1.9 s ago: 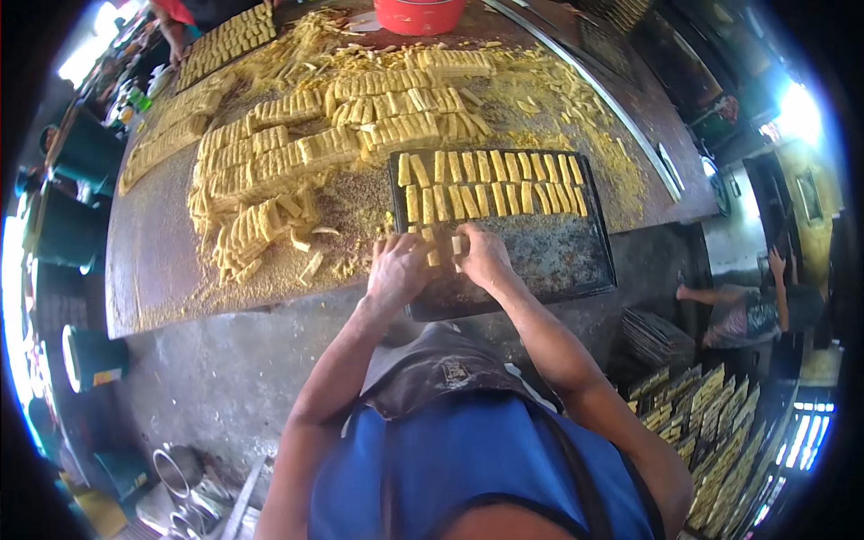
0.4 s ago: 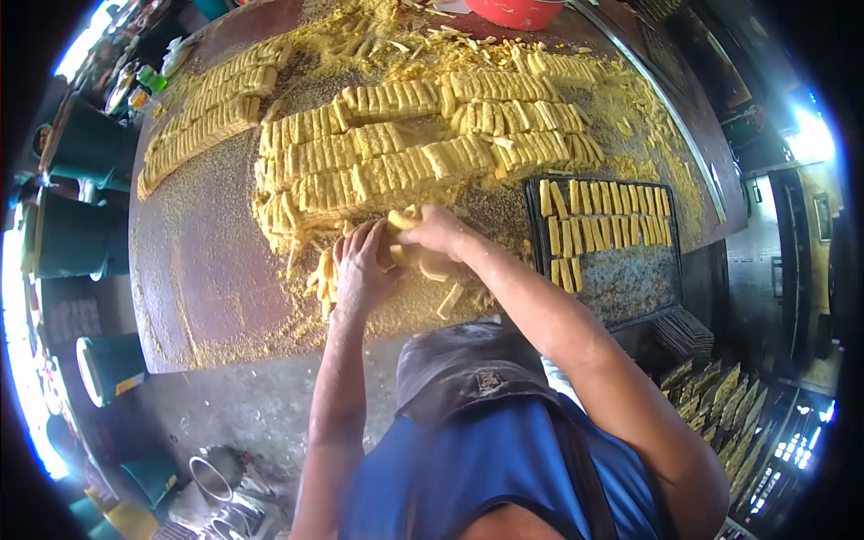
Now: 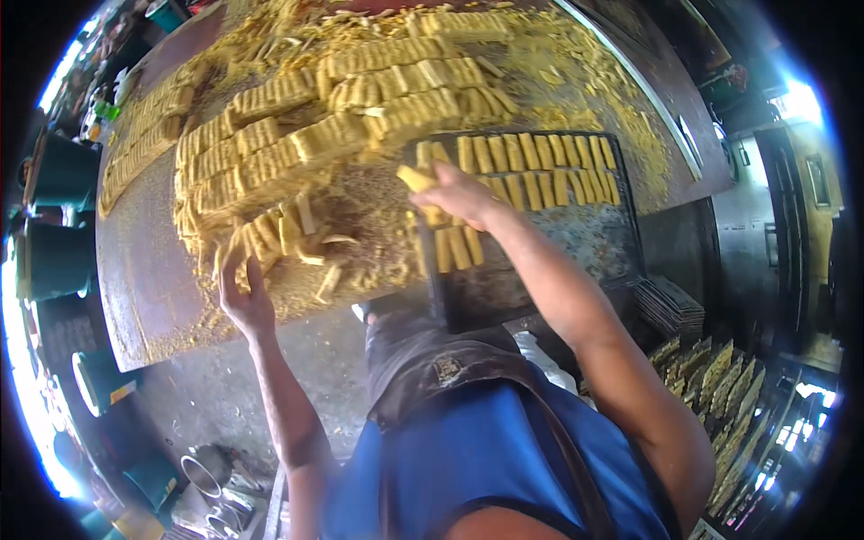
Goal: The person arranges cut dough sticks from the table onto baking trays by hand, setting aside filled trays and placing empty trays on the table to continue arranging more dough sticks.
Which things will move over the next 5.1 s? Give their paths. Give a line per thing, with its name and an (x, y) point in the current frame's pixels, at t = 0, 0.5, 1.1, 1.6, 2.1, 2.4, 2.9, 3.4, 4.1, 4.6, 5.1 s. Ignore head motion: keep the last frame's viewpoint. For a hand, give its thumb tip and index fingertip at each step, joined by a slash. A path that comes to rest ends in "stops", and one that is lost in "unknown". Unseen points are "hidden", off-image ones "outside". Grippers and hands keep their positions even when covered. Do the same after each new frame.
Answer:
handful of yellow dough sticks: (423, 189) (500, 233) (504, 228) (527, 230) (529, 235) (524, 228) (540, 225) (548, 227) (527, 236) stops
handful of yellow dough sticks: hidden hidden hidden hidden hidden hidden hidden hidden hidden (281, 230) (310, 214)
left hand: (251, 259)/(238, 249) (480, 255)/(475, 228) (487, 231)/(470, 212) (518, 257)/(510, 244) (523, 226)/(508, 216) (518, 264)/(514, 245) (534, 256)/(534, 236) (535, 260)/(535, 234) (381, 255)/(361, 241) (293, 258)/(268, 214) (300, 280)/(283, 259)
right hand: (406, 202)/(413, 174) (496, 241)/(510, 223) (508, 231)/(518, 208) (533, 227)/(543, 218) (536, 231)/(541, 222) (519, 238)/(527, 243) (542, 235)/(552, 223) (554, 231)/(559, 216) (464, 210)/(460, 188) (286, 227)/(301, 226) (291, 209)/(299, 203)

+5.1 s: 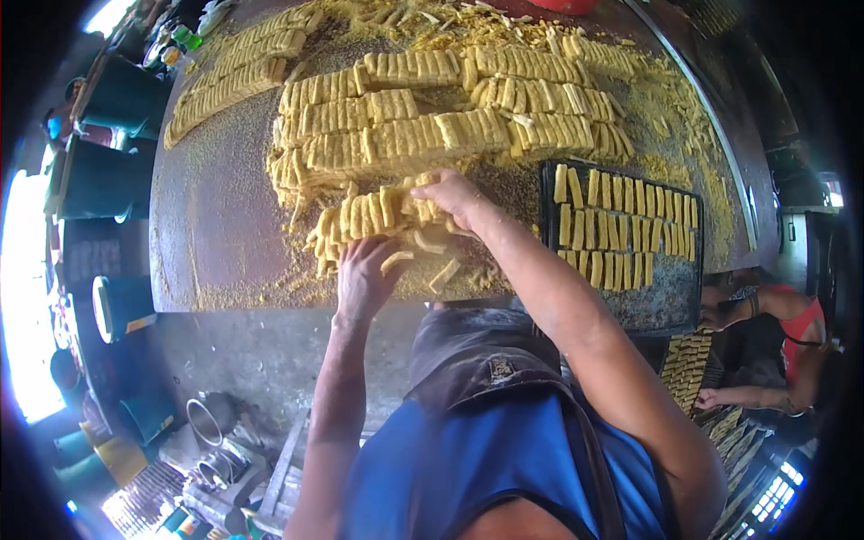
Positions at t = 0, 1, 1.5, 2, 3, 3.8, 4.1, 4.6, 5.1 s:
handful of yellow dough sticks: (427, 200) (670, 268) (677, 268) stops
pair of yellow dough sticks: hidden hidden hidden hidden (417, 235) (562, 315) stops
yellow dough stick: hidden hidden hidden hidden hidden hidden hidden (358, 261) (588, 305)
left hand: (400, 263)/(388, 238) (644, 289)/(649, 275) (654, 288)/(661, 269) (667, 283)/(670, 261) (447, 280)/(431, 265) (543, 337)/(554, 314) (528, 325)/(533, 296) (337, 269)/(332, 259) (539, 319)/(545, 297)
right hand: (405, 190)/(413, 186) (660, 267)/(670, 254) (668, 265)/(678, 249) (674, 273)/(681, 253) (418, 240)/(423, 232) (563, 305)/(564, 298) (569, 284)/(572, 271) (362, 260)/(363, 249) (582, 315)/(588, 297)

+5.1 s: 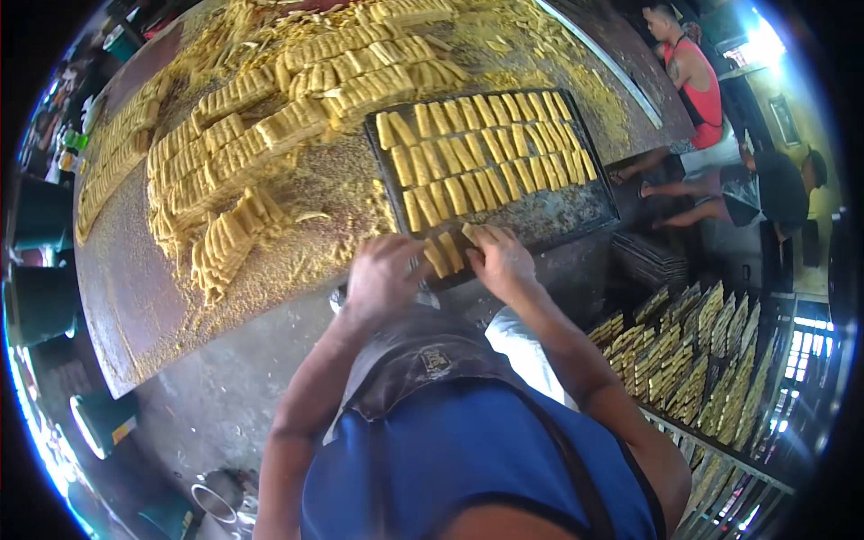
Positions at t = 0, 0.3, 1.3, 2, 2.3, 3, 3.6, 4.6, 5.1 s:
handful of yellow dough sticks: hidden hidden (237, 212) (489, 214) (505, 219) (525, 221) (539, 218) (524, 221) (524, 221)
left hand: (425, 269)/(420, 244) (448, 273)/(442, 243) (250, 244)/(226, 215) (394, 246)/(387, 226) (490, 256)/(488, 232) (514, 251)/(508, 225) (536, 252)/(535, 233) (534, 240)/(525, 216) (266, 256)/(221, 215)
right hand: (474, 249)/(473, 229) (464, 247)/(463, 232) (250, 224)/(266, 214) (478, 226)/(472, 212) (493, 227)/(501, 210) (514, 222)/(525, 213) (529, 215)/(535, 213) (554, 196)/(553, 188) (284, 215)/(294, 196)

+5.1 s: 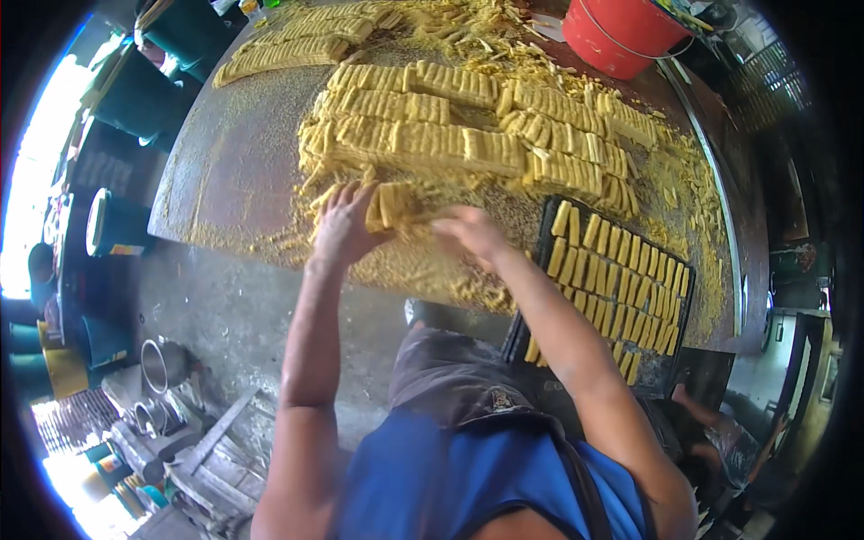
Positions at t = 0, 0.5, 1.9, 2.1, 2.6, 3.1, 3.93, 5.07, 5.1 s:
handful of yellow dough sticks: (389, 205) (372, 198) (657, 366) (655, 369) (651, 371) (645, 372) hidden hidden hidden
left hand: (387, 242)/(372, 179) (373, 243)/(353, 195) (471, 228)/(479, 217) (454, 208)/(462, 196) (451, 181)/(459, 173) (454, 169)/(461, 162) (508, 295)/(500, 299) (517, 300)/(506, 300) (517, 300)/(508, 300)
right hand: (430, 223)/(442, 208) (367, 203)/(387, 199) (651, 365)/(663, 354) (648, 368)/(662, 355) (648, 375)/(662, 361) (651, 371)/(651, 366) (671, 335)/(671, 345) (677, 332)/(672, 343) (676, 330)/(670, 342)

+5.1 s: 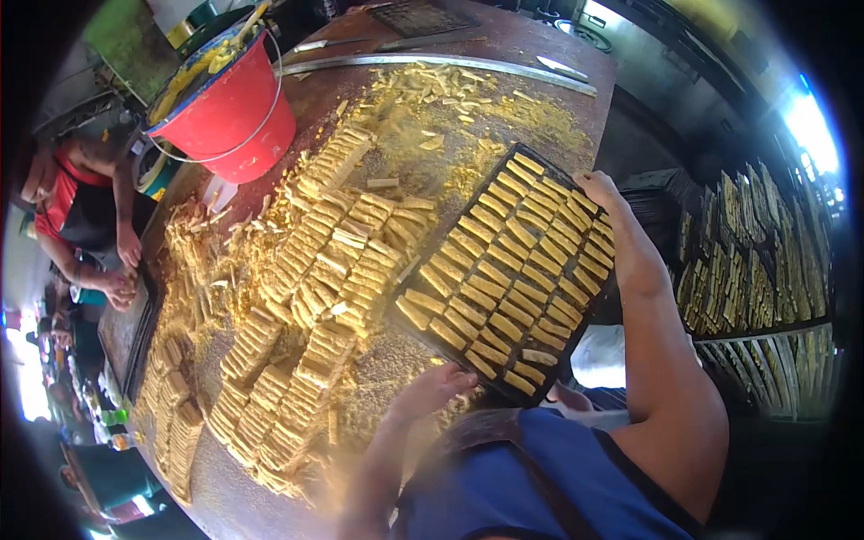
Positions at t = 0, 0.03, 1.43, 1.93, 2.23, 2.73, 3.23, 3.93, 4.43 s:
black baking tray with rows of dough sticks: (510, 274) (506, 275) (500, 128) (505, 112) stops
stack of empty black baking trays: hidden hidden (500, 280) (509, 267) (509, 267) (501, 288) (470, 309) outside (292, 523)
left hand: (471, 379)/(468, 375) (471, 380)/(468, 374) (423, 112)/(413, 120) (465, 342)/(436, 338) (467, 353)/(426, 357) (439, 360)/(434, 372) (395, 425)/(401, 423) outside outside
right hand: (568, 177)/(576, 183) (566, 177)/(574, 184) (570, 113)/(560, 116) (580, 182)/(576, 182) (579, 192)/(578, 194) (574, 209)/(578, 210) (596, 229)/(591, 218) (336, 523)/(346, 517) (350, 449)/(346, 419)

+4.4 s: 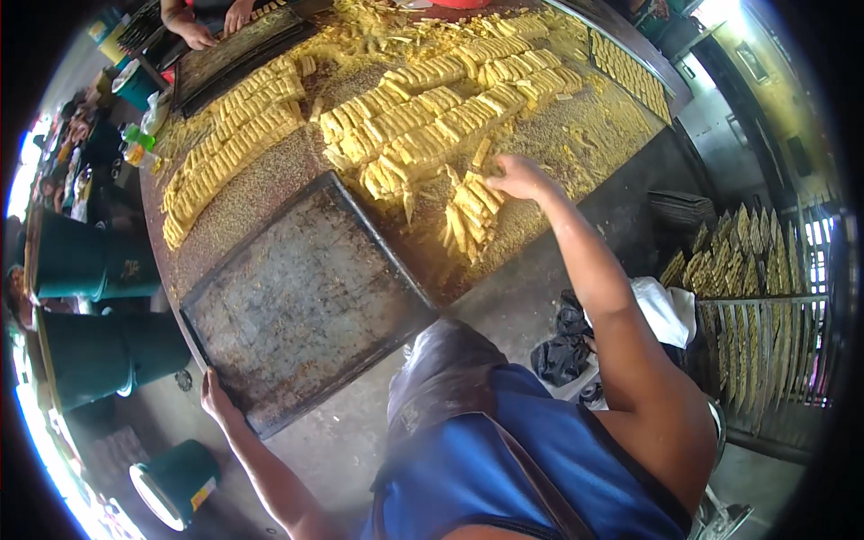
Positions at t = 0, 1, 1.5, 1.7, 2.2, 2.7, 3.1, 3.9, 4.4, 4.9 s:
handful of yellow dough sticks: (483, 192) (295, 219) (206, 295) (209, 292) (218, 293) (224, 287) (223, 288) (212, 298) stops
handful of yellow dough sticks: hidden hidden hidden hidden hidden hidden hidden (478, 208) (489, 204) (257, 254)
left hand: (210, 370)/(210, 370) (201, 360)/(197, 350) (215, 321)/(203, 305) (222, 319)/(211, 301) (227, 308)/(216, 292) (236, 304)/(222, 290) (244, 298)/(230, 279) (251, 323)/(244, 312) (232, 359)/(228, 352) (246, 295)/(236, 279)
right hand: (487, 180)/(492, 159) (285, 225)/(288, 210) (218, 292)/(225, 274) (227, 290)/(235, 271) (238, 281)/(248, 261) (247, 267)/(254, 257) (247, 270)/(252, 261) (470, 201)/(486, 194) (478, 194)/(486, 180) (253, 261)/(258, 235)

